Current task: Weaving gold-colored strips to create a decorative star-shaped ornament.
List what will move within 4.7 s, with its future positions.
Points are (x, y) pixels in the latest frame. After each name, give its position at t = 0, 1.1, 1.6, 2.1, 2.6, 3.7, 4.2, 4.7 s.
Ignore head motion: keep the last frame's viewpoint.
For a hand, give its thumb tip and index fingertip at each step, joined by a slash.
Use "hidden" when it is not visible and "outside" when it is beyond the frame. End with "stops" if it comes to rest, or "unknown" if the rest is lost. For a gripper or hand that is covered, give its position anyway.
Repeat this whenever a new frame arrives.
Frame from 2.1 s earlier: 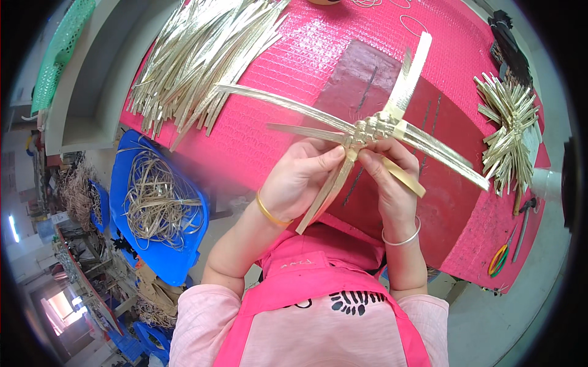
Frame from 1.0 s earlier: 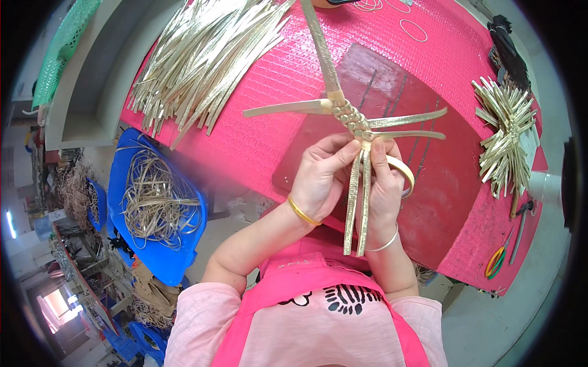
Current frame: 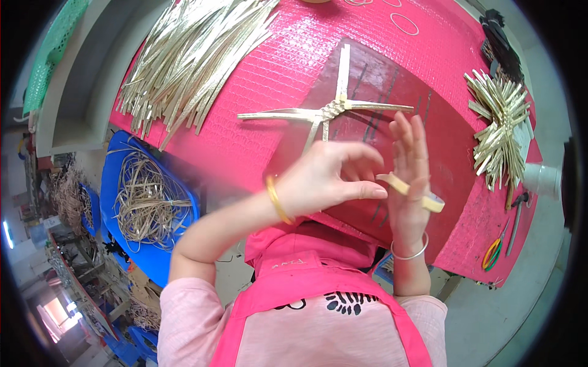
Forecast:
woven gold star ornament: (333, 109) (357, 144) (359, 145) (392, 158) (345, 127) (351, 105) (464, 147) (503, 122)
roll of yellowish tape: (416, 193) (408, 180) (402, 178) (401, 191) (407, 186) (435, 163) (421, 148) (421, 148)
left hand: (377, 183)/(378, 178) (342, 155)/(350, 153) (346, 163)/(352, 157) (362, 152)/(376, 147) (348, 149)/(352, 132) (342, 132)/(348, 124) (424, 188)/(428, 177) (232, 63)/(229, 58)
right hand: (435, 179)/(414, 118) (366, 159)/(364, 169) (352, 158)/(359, 171) (378, 165)/(381, 152) (376, 158)/(377, 148) (399, 135)/(387, 130) (455, 146)/(449, 135) (476, 118)/(475, 102)

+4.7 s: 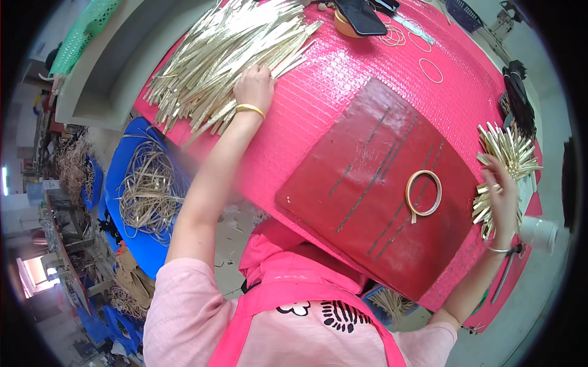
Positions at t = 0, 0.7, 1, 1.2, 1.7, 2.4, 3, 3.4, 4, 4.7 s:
taped bundle of gold strips: hidden (346, 128) (355, 153) (372, 170) (381, 165) (385, 152) (389, 154) (385, 150) (396, 128) (396, 124)
taped bundle of gold strips: hidden (258, 101) (258, 101) (260, 101) (325, 118) (371, 164) (378, 157) (377, 151) (386, 126) (385, 119)
left hand: (271, 77)/(268, 72) (330, 145)/(333, 141) (341, 170)/(344, 162) (269, 90)/(265, 89) (322, 108)/(321, 102) (368, 153)/(369, 147) (377, 157)/(377, 144) (375, 162)/(375, 150) (377, 135)/(374, 125) (381, 120)/(376, 131)
right hand: (486, 173)/(489, 157) (355, 123)/(349, 129) (360, 144)/(360, 150) (377, 160)/(374, 164) (385, 162)/(384, 160) (385, 160)/(381, 152) (384, 163)/(387, 153) (388, 155)/(379, 142) (397, 142)/(386, 132) (389, 141)/(389, 131)

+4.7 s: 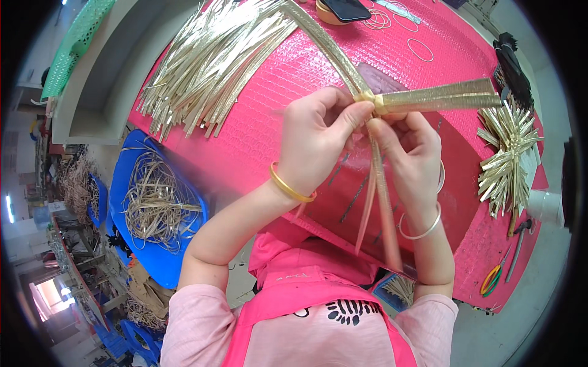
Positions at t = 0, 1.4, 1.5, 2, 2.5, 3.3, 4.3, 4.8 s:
taped bundle of gold strips: (380, 104) (371, 110) (367, 110) (369, 107) (373, 94) (370, 115) (374, 99) (381, 102)
taped bundle of gold strips: (366, 98) (357, 110) (351, 110) (351, 104) (357, 91) (356, 112) (359, 93) (365, 98)
left hand: (365, 102)/(362, 114) (350, 123)/(350, 123) (341, 125)/(342, 126) (348, 129)/(352, 128) (359, 107)/(355, 105) (352, 131)/(354, 134) (362, 102)/(357, 119) (363, 118)/(364, 119)
right hand: (376, 122)/(375, 112) (368, 126)/(365, 113) (369, 130)/(365, 121) (368, 130)/(362, 121) (367, 119)/(367, 108) (365, 135)/(361, 124) (380, 113)/(382, 107) (379, 119)/(373, 111)

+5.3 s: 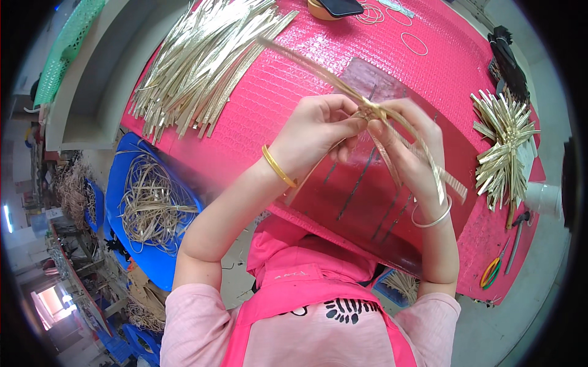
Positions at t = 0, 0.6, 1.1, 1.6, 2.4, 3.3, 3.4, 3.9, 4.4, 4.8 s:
roll of yellowish tape: (429, 168) (429, 168) (429, 168) (429, 168) (429, 168) (429, 168) (429, 168) (424, 168) (413, 195) (412, 185)
taped bundle of gold strips: (379, 111) (382, 106) (372, 103) (369, 98) (373, 88) (361, 93) (358, 99) (391, 149) (390, 154) (370, 112)
taped bundle of gold strips: (365, 106) (371, 104) (358, 100) (355, 96) (358, 85) (347, 92) (344, 100) (379, 145) (378, 149) (359, 112)
left hand: (365, 123)/(363, 125) (347, 134)/(349, 122) (342, 133)/(346, 128) (337, 133)/(337, 125) (352, 115)/(348, 111) (352, 136)/(352, 134) (352, 139)/(355, 140) (364, 185)/(370, 185) (364, 186)/(368, 187) (360, 152)/(369, 149)
right hand: (376, 118)/(377, 124) (370, 140)/(364, 141) (357, 134)/(355, 129) (360, 136)/(356, 135) (361, 128)/(361, 120) (369, 134)/(370, 131) (372, 139)/(369, 139) (433, 160)/(435, 150) (374, 176)/(375, 172) (373, 164)/(372, 168)

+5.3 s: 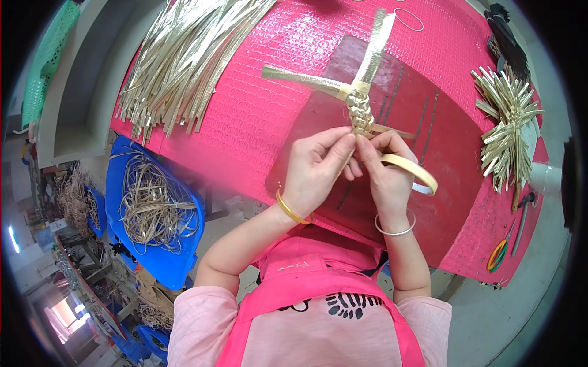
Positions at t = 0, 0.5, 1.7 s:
roll of yellowish tape: (411, 174) (410, 190) (425, 165)
taped bundle of gold strips: (361, 93) (416, 143) (346, 82)
taped bundle of gold strips: (347, 95) (406, 145) (332, 84)
left hand: (352, 139)/(362, 133) (357, 159)/(358, 130) (340, 122)/(345, 125)
right hand: (365, 141)/(368, 148) (376, 158)/(379, 153) (443, 156)/(431, 149)

